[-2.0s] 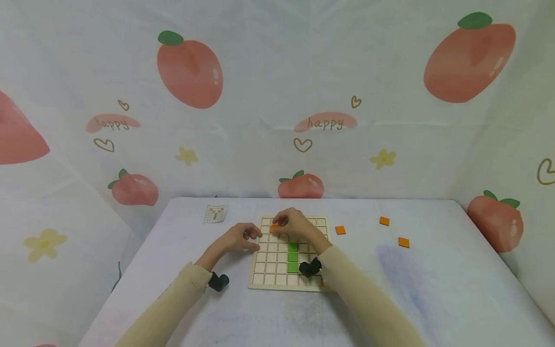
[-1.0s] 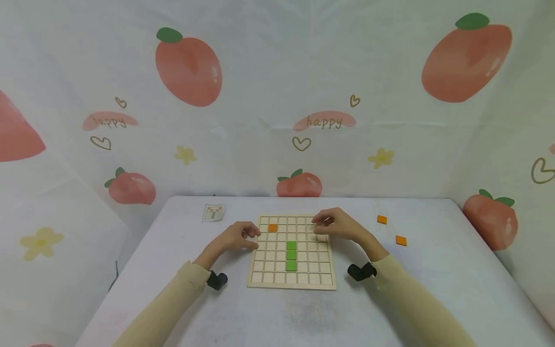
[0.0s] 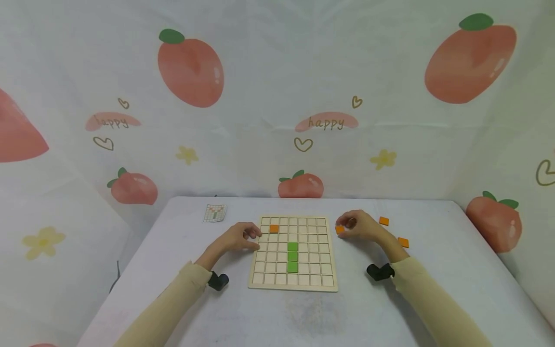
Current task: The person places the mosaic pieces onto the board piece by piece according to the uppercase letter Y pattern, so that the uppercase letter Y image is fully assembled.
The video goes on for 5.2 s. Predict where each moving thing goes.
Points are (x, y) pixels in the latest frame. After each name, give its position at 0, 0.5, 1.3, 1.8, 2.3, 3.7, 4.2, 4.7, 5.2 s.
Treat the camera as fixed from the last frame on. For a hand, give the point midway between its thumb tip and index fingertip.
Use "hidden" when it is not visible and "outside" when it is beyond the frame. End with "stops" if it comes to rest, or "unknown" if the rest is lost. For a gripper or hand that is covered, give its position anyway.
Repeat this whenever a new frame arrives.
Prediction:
orange square mosaic tile: (340, 229) (339, 228) (327, 221) (316, 228) (300, 231) (284, 235) stops
right hand: (337, 232) (336, 231) (322, 226) (312, 232) (295, 235) (277, 239) (277, 240) (283, 236) (309, 233)

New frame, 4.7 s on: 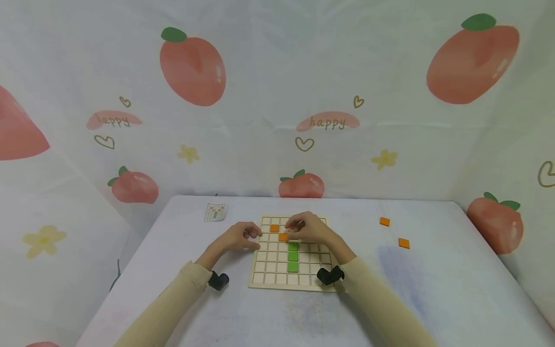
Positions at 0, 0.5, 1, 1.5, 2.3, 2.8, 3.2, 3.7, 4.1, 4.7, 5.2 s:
orange square mosaic tile: (404, 243) (404, 243) (404, 243) (404, 243) (404, 243) (404, 243) (405, 244) (395, 239) (378, 235) (355, 230) (335, 228)
right hand: (284, 235) (310, 233) (342, 238) (371, 241) (403, 239) (402, 247) (404, 249) (393, 244) (378, 240) (352, 235) (331, 233)

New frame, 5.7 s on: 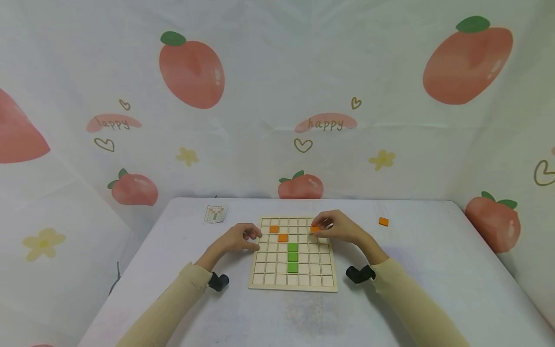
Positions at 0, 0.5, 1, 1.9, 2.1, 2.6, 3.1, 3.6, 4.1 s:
orange square mosaic tile: (316, 229) (307, 232) (304, 235) stops
right hand: (312, 233) (303, 236) (299, 239) (298, 241) (299, 240) (322, 234) (355, 232) (375, 227) (384, 223)

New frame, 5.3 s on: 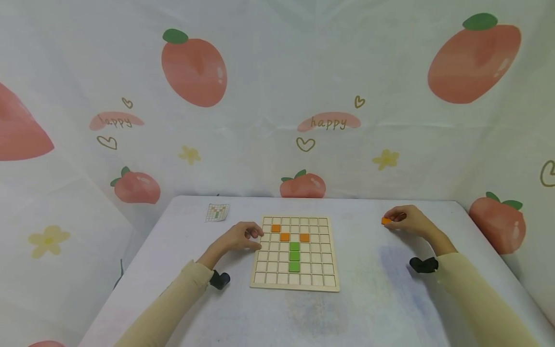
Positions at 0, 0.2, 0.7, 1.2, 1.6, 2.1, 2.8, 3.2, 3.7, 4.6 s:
orange square mosaic tile: (386, 221) (386, 221) (386, 219) (382, 223) (375, 226) (359, 227) (332, 224) (323, 224) (314, 227) (314, 229)
right hand: (385, 225) (385, 224) (385, 222) (381, 226) (374, 229) (357, 231) (329, 228) (319, 229) (311, 230) (310, 231)

